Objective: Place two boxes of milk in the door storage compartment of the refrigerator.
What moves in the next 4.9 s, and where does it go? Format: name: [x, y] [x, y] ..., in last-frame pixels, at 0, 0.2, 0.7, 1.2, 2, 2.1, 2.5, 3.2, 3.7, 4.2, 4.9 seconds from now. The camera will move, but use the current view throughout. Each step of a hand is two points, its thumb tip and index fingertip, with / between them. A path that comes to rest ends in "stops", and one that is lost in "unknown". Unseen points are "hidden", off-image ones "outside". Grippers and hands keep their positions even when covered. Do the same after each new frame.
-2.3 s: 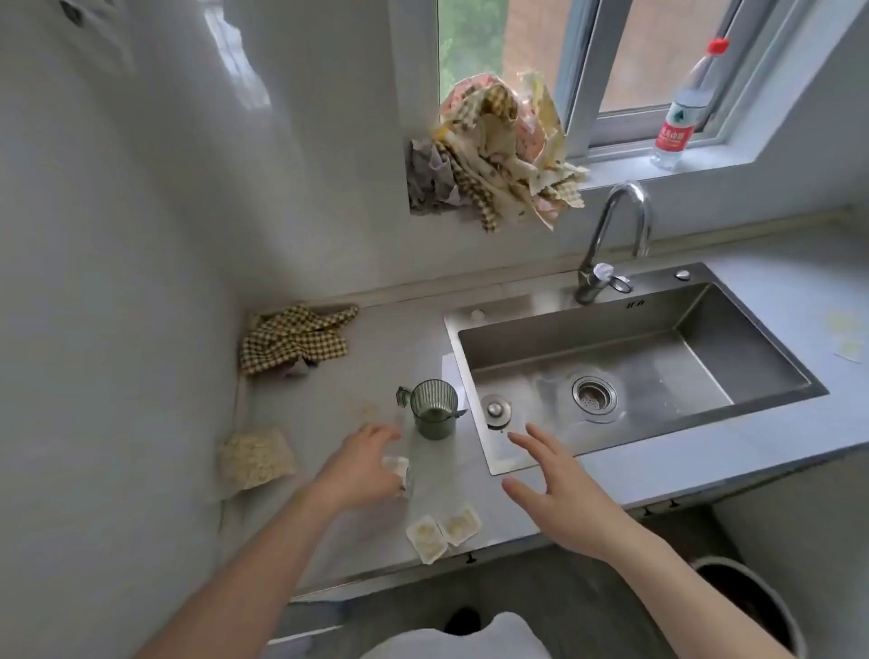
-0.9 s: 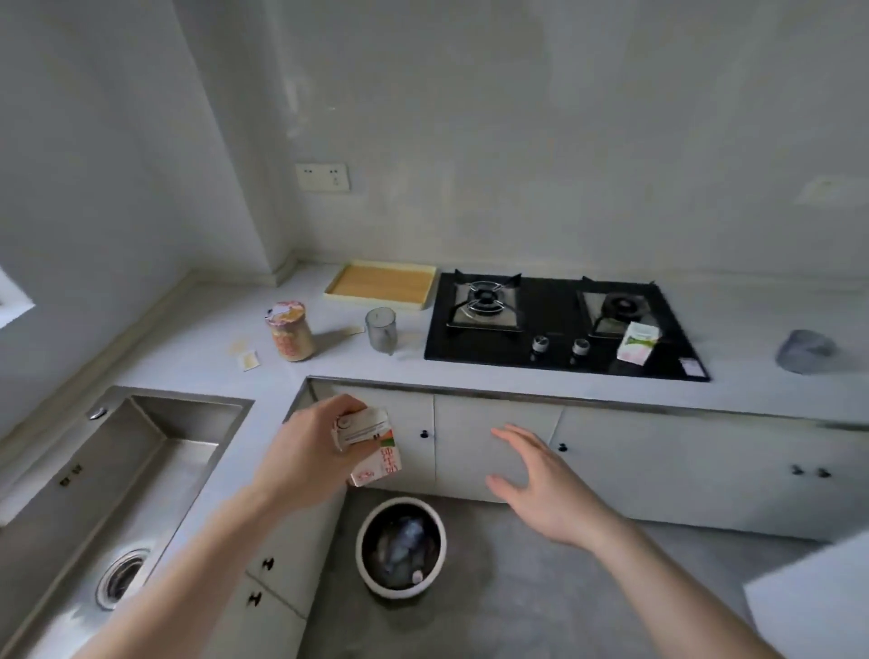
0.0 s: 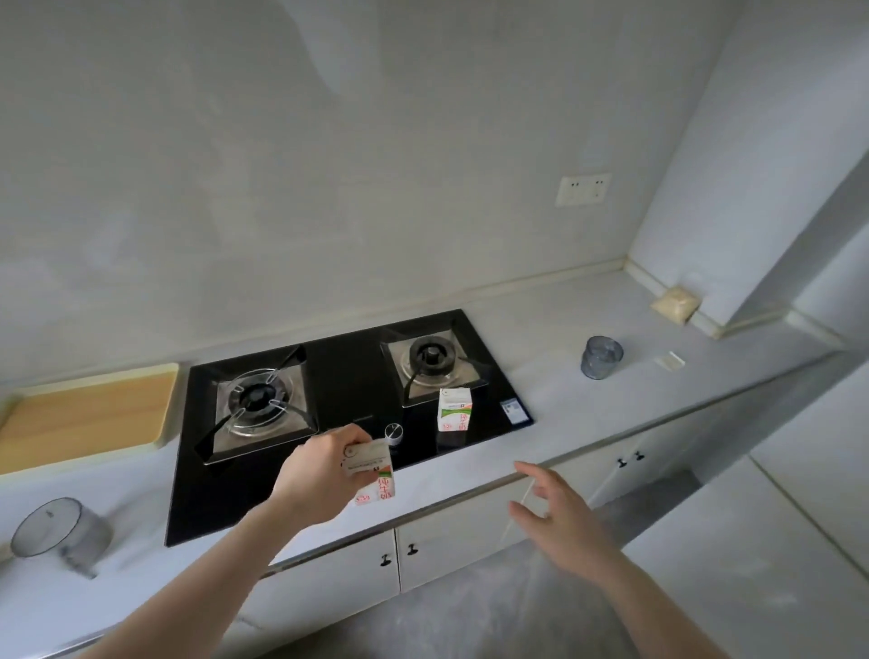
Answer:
white milk carton: [371, 472] [423, 437] [462, 419] [463, 415] [493, 387] [512, 373] [607, 308] [707, 299] [687, 297] [661, 327] [717, 398]
white milk carton: [455, 409] [455, 409] [455, 409] [454, 402] [489, 378] [508, 362] [596, 290] [688, 271] [671, 269] [653, 297] [726, 361]
white refrigerator door: [826, 455] [826, 455] [826, 455] [826, 455] [826, 455] [826, 455] [826, 455] outside outside outside outside
left hand: [380, 476]/[373, 447] [427, 445]/[424, 420] [466, 428]/[459, 402] [457, 421]/[447, 377] [490, 407]/[496, 366] [509, 388]/[511, 351] [602, 319]/[601, 281] [706, 301]/[693, 266] [686, 302]/[676, 265] [659, 333]/[658, 297] [719, 403]/[725, 364]
right hand: [510, 501]/[514, 461] [527, 456]/[527, 424] [517, 415]/[511, 394] [483, 419]/[483, 385] [523, 402]/[523, 376] [559, 389]/[560, 363] [724, 349]/[726, 322] [866, 352]/[866, 350] [831, 368]/[826, 361] [732, 390]/[767, 369] [835, 500]/outside

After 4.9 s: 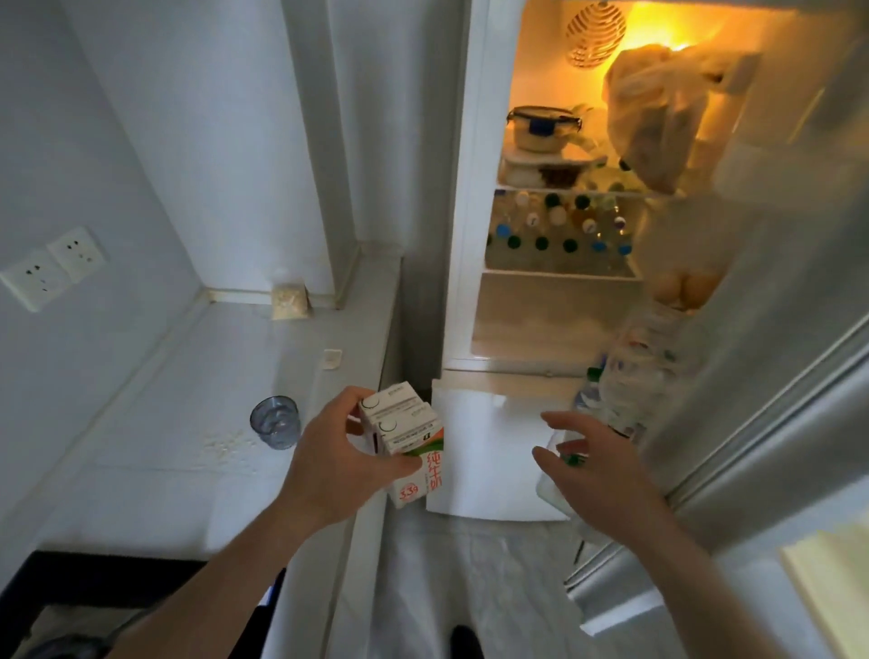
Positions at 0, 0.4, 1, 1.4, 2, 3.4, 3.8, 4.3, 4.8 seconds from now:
white milk carton: [414, 457] [494, 426] [650, 353] [767, 352] outside outside [786, 366] [693, 386] hidden
white milk carton: [387, 409] [478, 369] [649, 295] [735, 316] [832, 314] [865, 360] [759, 325] [759, 325] hidden
white refrigerator door: [754, 340] outside stops
left hand: [419, 458]/[387, 408] [494, 427]/[473, 381] [653, 324]/[627, 310] [722, 318]/[711, 312] [819, 344]/[819, 286] [795, 364]/[837, 316] [616, 341]/[675, 306] [435, 441]/[481, 399] [444, 402]/[455, 342]
right hand: [534, 448]/[539, 414] [591, 423]/[587, 397] [668, 357]/[675, 308] [786, 340]/[770, 315] [852, 383]/outside [826, 418]/outside [706, 409]/[779, 346] [532, 448]/[545, 403] [474, 495]/[452, 457]

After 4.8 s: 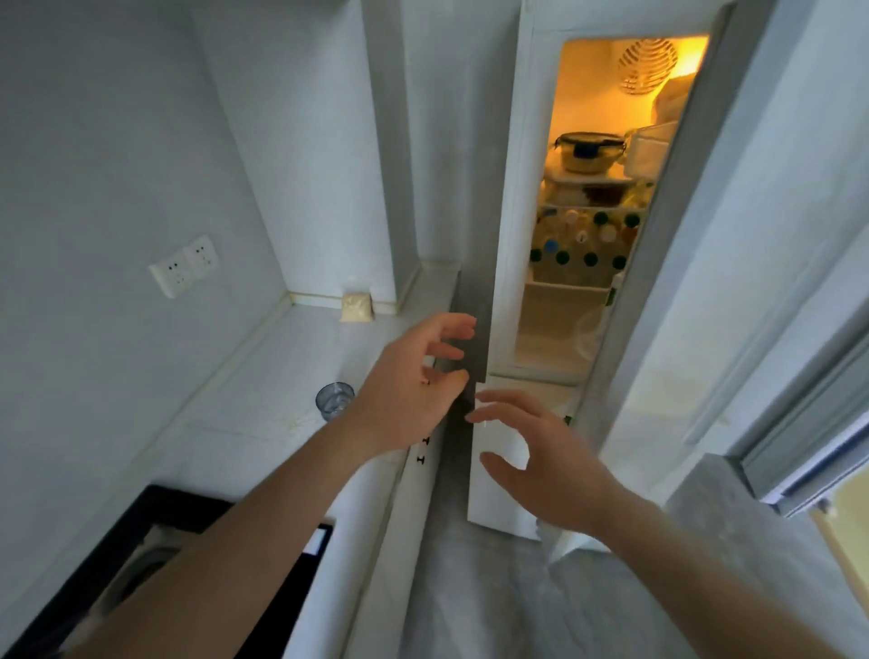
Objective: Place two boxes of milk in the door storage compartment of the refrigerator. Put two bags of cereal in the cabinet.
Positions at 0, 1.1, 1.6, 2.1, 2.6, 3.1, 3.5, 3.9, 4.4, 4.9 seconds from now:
white refrigerator door: [740, 285] [622, 178] [614, 170] [613, 166] [617, 182] [510, 276] [510, 276] [510, 276] hidden hidden
left hand: [462, 367]/[474, 320] [497, 265]/[494, 257] [495, 242]/[491, 236] [501, 252]/[486, 234] [507, 313]/[498, 261] [445, 432]/[423, 395] [374, 483]/[344, 448] [335, 469]/[309, 438] [291, 415]/[266, 392] [275, 394]/[248, 379]
right hand: [484, 451]/[468, 418] [574, 297]/[569, 265] [564, 282]/[561, 250] [566, 286]/[560, 255] [565, 299]/[554, 269] [517, 340]/[501, 312] [444, 392]/[421, 366] [404, 388]/[384, 367] [329, 356]/[313, 345] [337, 309]/[335, 296]

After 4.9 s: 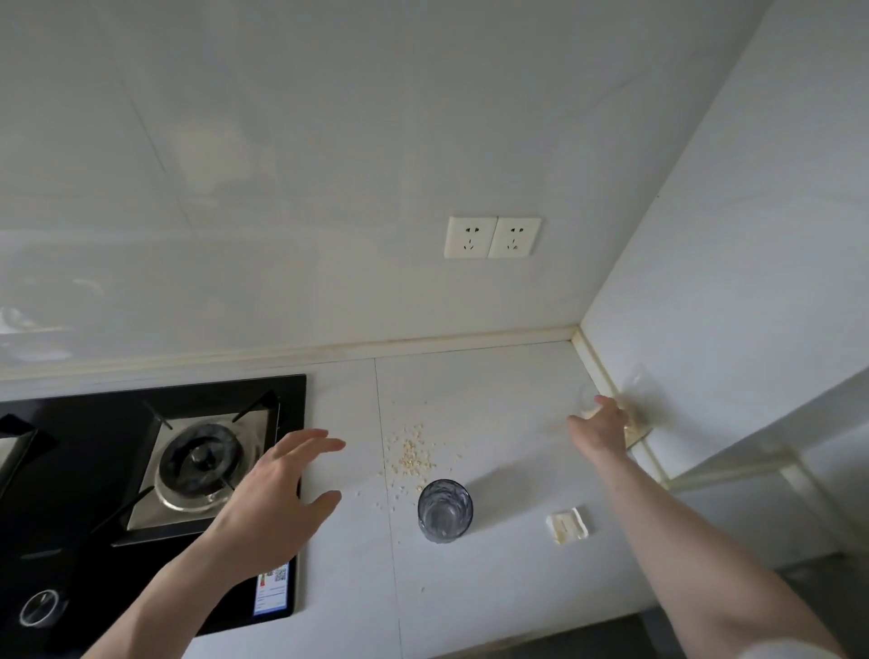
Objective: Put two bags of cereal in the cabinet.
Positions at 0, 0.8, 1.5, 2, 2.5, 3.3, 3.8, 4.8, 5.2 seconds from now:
clear bag of cereal: [625, 421] [610, 423] [612, 422] [565, 421] [488, 397] [438, 394] outside outside outside
left hand: [336, 488]/[343, 437] [350, 465]/[357, 420] [354, 455]/[358, 411] [357, 462]/[361, 419] [329, 494]/[330, 447] [262, 528]/[268, 478] outside unknown
right hand: [573, 422]/[596, 402] [625, 425]/[664, 399] [651, 424]/[666, 428] [589, 398]/[588, 397] [511, 381]/[510, 380] [453, 374]/[450, 378] outside outside outside

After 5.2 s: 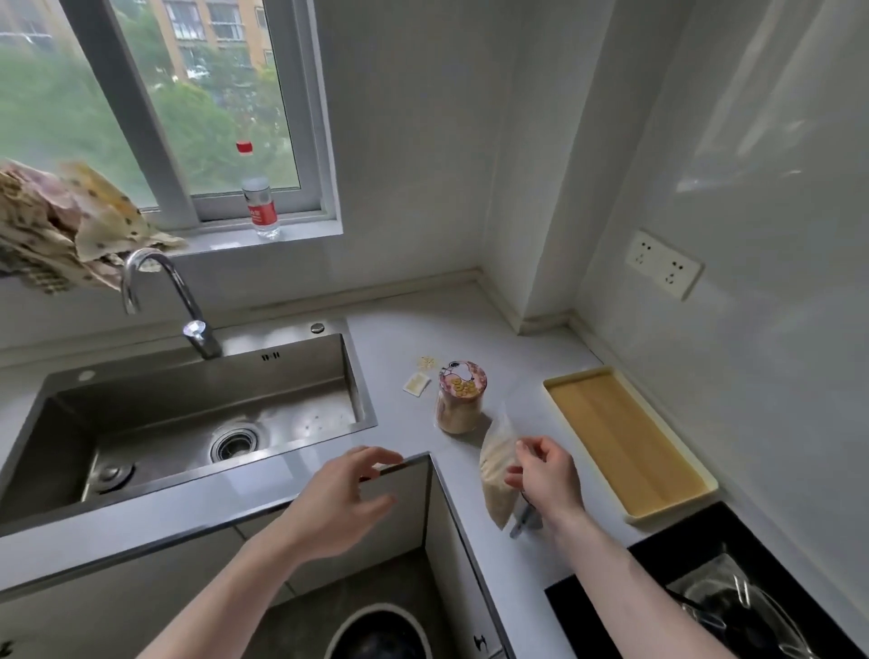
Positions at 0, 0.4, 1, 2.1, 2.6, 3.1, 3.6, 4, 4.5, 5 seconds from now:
clear bag of cereal: [498, 470] [492, 435] stops
clear bag of cereal: hidden hidden hidden outside outside outside outside outside [47, 409] [285, 415]
left hand: [396, 491]/[405, 459] [358, 444]/[372, 418] [308, 435]/[324, 412] [12, 535]/[32, 496] outside outside outside outside [73, 390]/[61, 390] [305, 389]/[303, 393]
right hand: [521, 442]/[514, 446] [504, 404]/[497, 407] [453, 422]/[483, 417] [144, 488]/[150, 453] [36, 450]/[38, 422] outside outside outside [169, 474]/[183, 449] [357, 498]/[369, 477]

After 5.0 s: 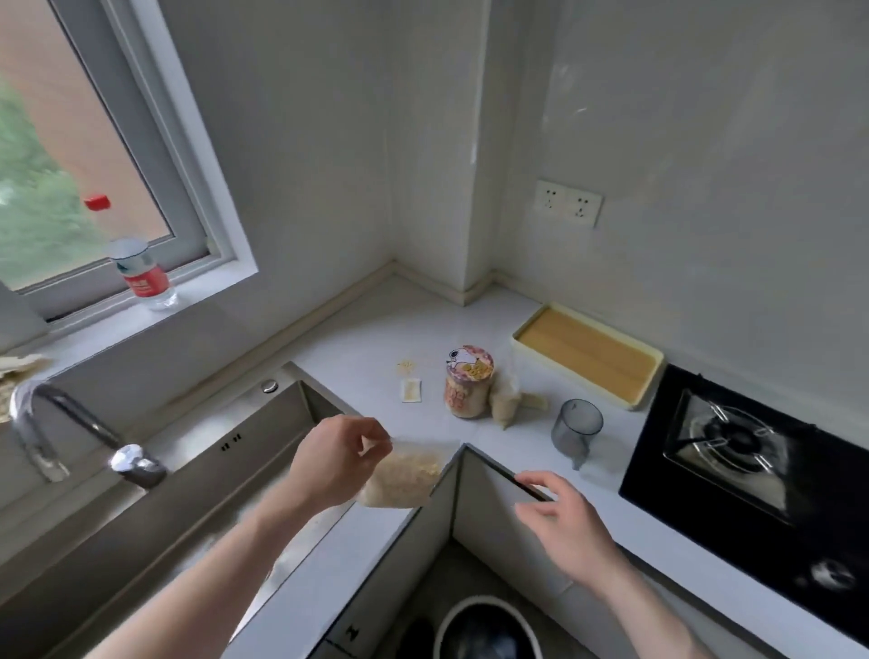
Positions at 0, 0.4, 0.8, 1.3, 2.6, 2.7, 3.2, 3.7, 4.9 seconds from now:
clear bag of cereal: [403, 476] [459, 419] [457, 409] stops
left hand: [387, 441]/[387, 447] [445, 395]/[445, 400] [445, 375]/[448, 378] [457, 323]/[460, 301] outside outside outside outside outside
right hand: [517, 506]/[514, 482] [540, 448]/[538, 427] [555, 438]/[553, 419] [552, 380]/[552, 359] outside outside outside outside unknown

